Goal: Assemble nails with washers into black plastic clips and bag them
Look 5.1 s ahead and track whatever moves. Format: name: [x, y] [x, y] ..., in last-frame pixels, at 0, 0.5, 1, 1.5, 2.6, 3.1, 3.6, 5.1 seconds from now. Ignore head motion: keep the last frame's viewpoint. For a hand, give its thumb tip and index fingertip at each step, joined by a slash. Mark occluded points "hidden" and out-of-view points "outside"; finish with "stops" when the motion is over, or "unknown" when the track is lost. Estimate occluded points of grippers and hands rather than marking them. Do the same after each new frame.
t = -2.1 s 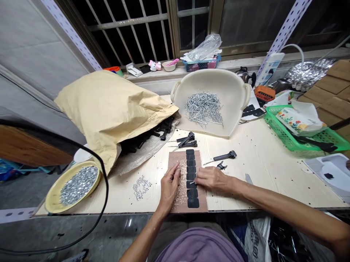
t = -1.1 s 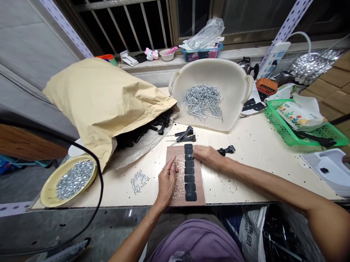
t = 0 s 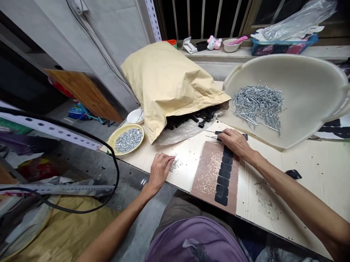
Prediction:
black plastic clip with nail: [230, 140] [236, 165] [230, 171] [212, 164] [233, 170] [234, 170] [240, 168] [249, 165]
left hand: [173, 160]/[175, 158] [180, 164]/[184, 162] [182, 163]/[182, 164] [196, 153]/[196, 154] [212, 158]/[210, 158] [216, 159]/[214, 159] [221, 156]/[221, 159] [219, 156]/[220, 155]
right hand: [221, 138]/[219, 138] [230, 162]/[223, 154] [224, 169]/[217, 161] [208, 163]/[200, 155] [220, 164]/[219, 163] [222, 165]/[221, 166] [229, 165]/[226, 165] [240, 163]/[236, 162]

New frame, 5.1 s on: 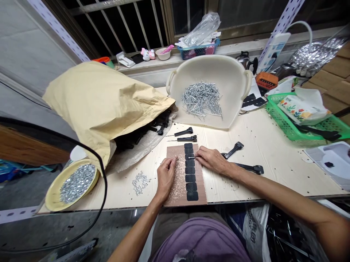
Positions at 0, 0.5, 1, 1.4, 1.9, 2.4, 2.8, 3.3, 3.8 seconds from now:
black plastic clip with nail: [202, 157] [205, 158] [203, 166] [202, 164] [203, 150] [202, 165] [202, 157] [202, 158] [204, 168]
right hand: [198, 158]/[196, 158] [200, 159]/[199, 162] [198, 158]/[197, 160] [198, 162]/[197, 165] [197, 157]/[196, 160] [196, 165]/[195, 168] [195, 159]/[196, 160] [196, 157]/[196, 159] [201, 172]/[200, 173]

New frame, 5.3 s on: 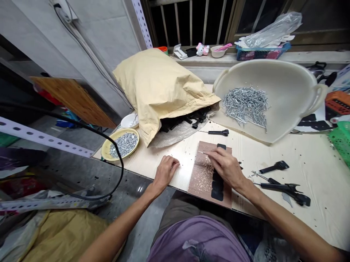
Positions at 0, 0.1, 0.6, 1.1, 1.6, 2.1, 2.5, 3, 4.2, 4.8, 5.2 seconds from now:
black plastic clip with nail: [217, 159] [211, 164] [212, 165] [215, 167] [220, 168] [222, 169] [224, 168] [223, 169] [226, 168] [228, 167] [232, 166]
left hand: [179, 163]/[179, 164] [181, 158]/[181, 160] [196, 155]/[195, 156] [201, 157]/[200, 156] [207, 159]/[204, 157] [209, 159]/[205, 157] [211, 160]/[208, 159] [211, 160]/[208, 160] [216, 157]/[212, 157] [217, 155]/[213, 155] [220, 156]/[218, 157]
right hand: [211, 158]/[204, 152] [205, 164]/[198, 158] [206, 164]/[199, 157] [210, 164]/[206, 161] [215, 165]/[213, 165] [217, 165]/[214, 164] [218, 165]/[216, 165] [217, 166]/[216, 167] [220, 163]/[218, 163] [223, 163]/[219, 161] [227, 161]/[224, 164]

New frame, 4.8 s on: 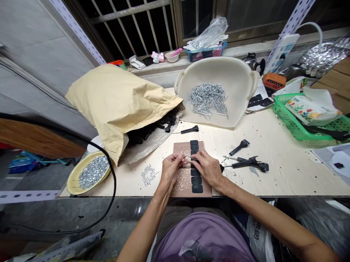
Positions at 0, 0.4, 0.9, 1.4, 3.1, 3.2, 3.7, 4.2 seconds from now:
black plastic clip with nail: [200, 162] [203, 159] [210, 150] [209, 150] [212, 151] [211, 149] [208, 154] [207, 150]
left hand: [185, 155]/[184, 155] [188, 154]/[188, 156] [184, 155]/[184, 151] [195, 149]/[195, 151] [185, 149]/[188, 149] [183, 149]/[186, 148] [181, 151]/[184, 147] [181, 151]/[184, 147]
right hand: [193, 160]/[191, 158] [197, 157]/[196, 160] [203, 149]/[205, 151] [202, 149]/[204, 151] [206, 149]/[206, 152] [205, 148]/[206, 150] [202, 156]/[203, 159] [203, 153]/[203, 156]

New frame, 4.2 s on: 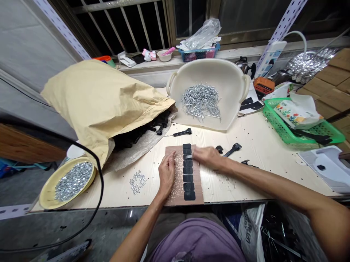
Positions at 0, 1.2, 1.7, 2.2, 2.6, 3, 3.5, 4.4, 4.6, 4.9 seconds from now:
black plastic clip with nail: [200, 155] hidden hidden [229, 162] stops
black plastic clip with nail: [183, 132] [179, 135] [178, 133] [174, 156] [178, 162] [177, 164] [176, 167] [182, 168] stops
left hand: [173, 157]/[177, 153] [171, 163]/[175, 158] [152, 167]/[155, 166] [152, 166]/[155, 161] [153, 167]/[156, 167] [154, 167]/[157, 167] [158, 161]/[160, 163] [164, 162]/[165, 160] [165, 163]/[167, 160] [168, 164]/[170, 160]
right hand: [196, 159]/[196, 161] [185, 142]/[186, 142] [172, 136]/[173, 136] [171, 158]/[163, 154] [175, 163]/[168, 159] [175, 165]/[167, 161] [172, 168]/[165, 162] [176, 167]/[173, 164] [177, 168]/[174, 165] [178, 168]/[177, 166]

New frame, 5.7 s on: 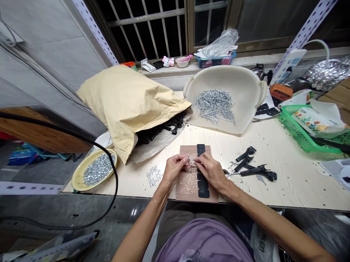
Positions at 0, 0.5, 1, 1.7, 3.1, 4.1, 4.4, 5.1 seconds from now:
black plastic clip with nail: [203, 164] [205, 163] [207, 161] [209, 159] [209, 162] [209, 159] stops
left hand: [189, 158]/[188, 158] [193, 158]/[192, 157] [196, 156]/[195, 156] [195, 153]/[194, 152] [198, 155]/[197, 156] [195, 151]/[194, 152] [194, 151]/[194, 152] [197, 150]/[196, 152]
right hand: [197, 163]/[194, 161] [199, 161]/[197, 165] [199, 158]/[199, 161] [206, 158]/[200, 149] [201, 158]/[205, 165] [206, 157]/[201, 155] stops

